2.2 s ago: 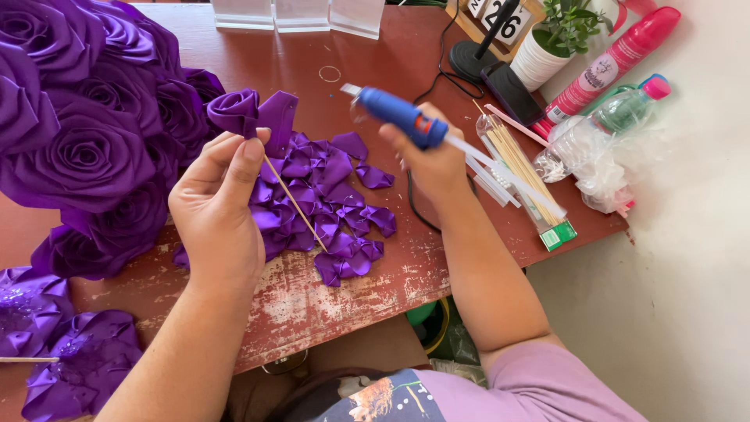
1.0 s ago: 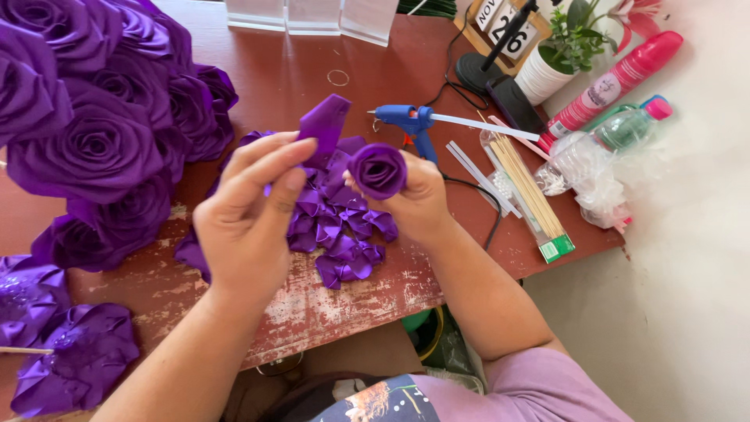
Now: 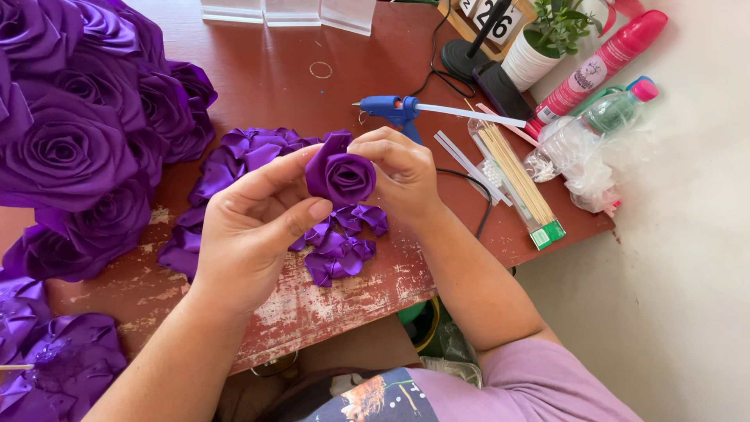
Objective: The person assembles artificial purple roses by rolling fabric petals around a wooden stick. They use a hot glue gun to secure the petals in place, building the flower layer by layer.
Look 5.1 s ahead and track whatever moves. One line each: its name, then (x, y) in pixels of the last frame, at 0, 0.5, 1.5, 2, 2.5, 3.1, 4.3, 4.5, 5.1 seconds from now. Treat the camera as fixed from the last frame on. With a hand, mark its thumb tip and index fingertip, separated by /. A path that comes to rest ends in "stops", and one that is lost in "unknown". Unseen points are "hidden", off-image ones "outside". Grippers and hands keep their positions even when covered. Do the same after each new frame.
purple fabric rose on a wooden stick: (348, 178) (341, 185) (328, 215) (327, 195) (319, 211) (316, 186) (317, 199) (309, 189) (176, 111)
left hand: (329, 211)/(321, 149) (340, 216)/(322, 152) (334, 230)/(300, 170) (338, 231)/(284, 137) (327, 199)/(332, 198) (323, 210)/(325, 188) (333, 203)/(322, 192) (340, 199)/(325, 179) (225, 147)/(211, 145)
right hand: (352, 164)/(349, 160) (342, 177)/(340, 172) (326, 215)/(317, 194) (331, 202)/(329, 190) (329, 198)/(321, 189) (325, 202)/(319, 194) (321, 187)/(325, 196) (320, 185)/(323, 190) (304, 193)/(301, 180)

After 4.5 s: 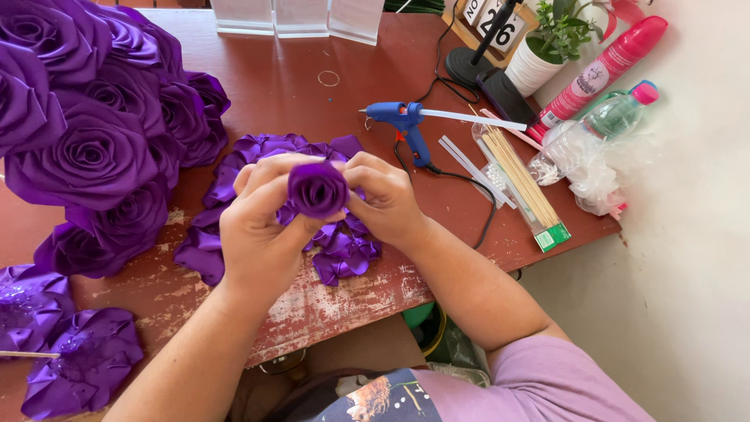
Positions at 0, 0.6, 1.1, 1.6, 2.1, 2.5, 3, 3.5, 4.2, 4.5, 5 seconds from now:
blue hot glue gun: (400, 116) (400, 116) (400, 116) (400, 116) (397, 111) (378, 152) (365, 162) (350, 178) (395, 118) stops
purple fabric rose on a wooden stick: (316, 190) (196, 117) (306, 139) (257, 118) (251, 119) (258, 120) (258, 119) (236, 115) (238, 113) (260, 126) (389, 142)
purple fabric petal: hidden (320, 188) (343, 167) (296, 138) (294, 134) (295, 131) (295, 131) (279, 123) (286, 124) (308, 130) (311, 133)
left hand: (345, 199)/(332, 180) (239, 150)/(226, 148) (322, 168)/(314, 165) (279, 145)/(277, 145) (278, 144)/(274, 142) (283, 148)/(278, 147) (285, 148)/(280, 148) (267, 140)/(262, 138) (266, 145)/(269, 140) (289, 161)/(291, 154) (295, 171)/(297, 149)
right hand: (327, 187)/(330, 191) (312, 195)/(309, 183) (327, 175)/(336, 163) (401, 149)/(432, 159) (393, 133)/(403, 115) (355, 165)/(366, 165) (347, 166)/(367, 171) (333, 191)/(360, 190) (389, 139)/(421, 133) (343, 189)/(338, 167) (348, 172)/(351, 165)

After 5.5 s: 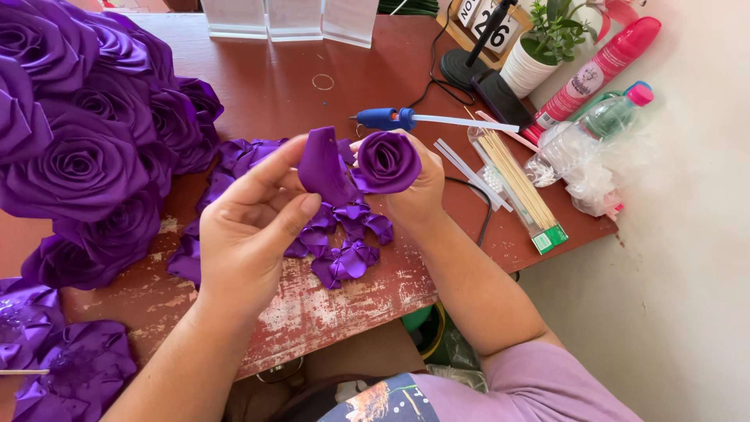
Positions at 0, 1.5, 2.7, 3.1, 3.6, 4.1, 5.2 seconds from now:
purple fabric rose on a wooden stick: (387, 162) (336, 208) (341, 196) (329, 216) (200, 159) (206, 126) (279, 142)
left hand: (319, 201)/(303, 139) (340, 220)/(318, 164) (346, 219)/(322, 158) (334, 204)/(338, 187) (250, 167)/(240, 154) (240, 155)/(251, 146) (298, 166)/(302, 162)
right hand: (346, 172)/(363, 148) (335, 193)/(325, 180) (345, 178)/(333, 171) (333, 188)/(324, 183) (339, 171)/(329, 150) (335, 170)/(319, 149) (326, 169)/(331, 160)

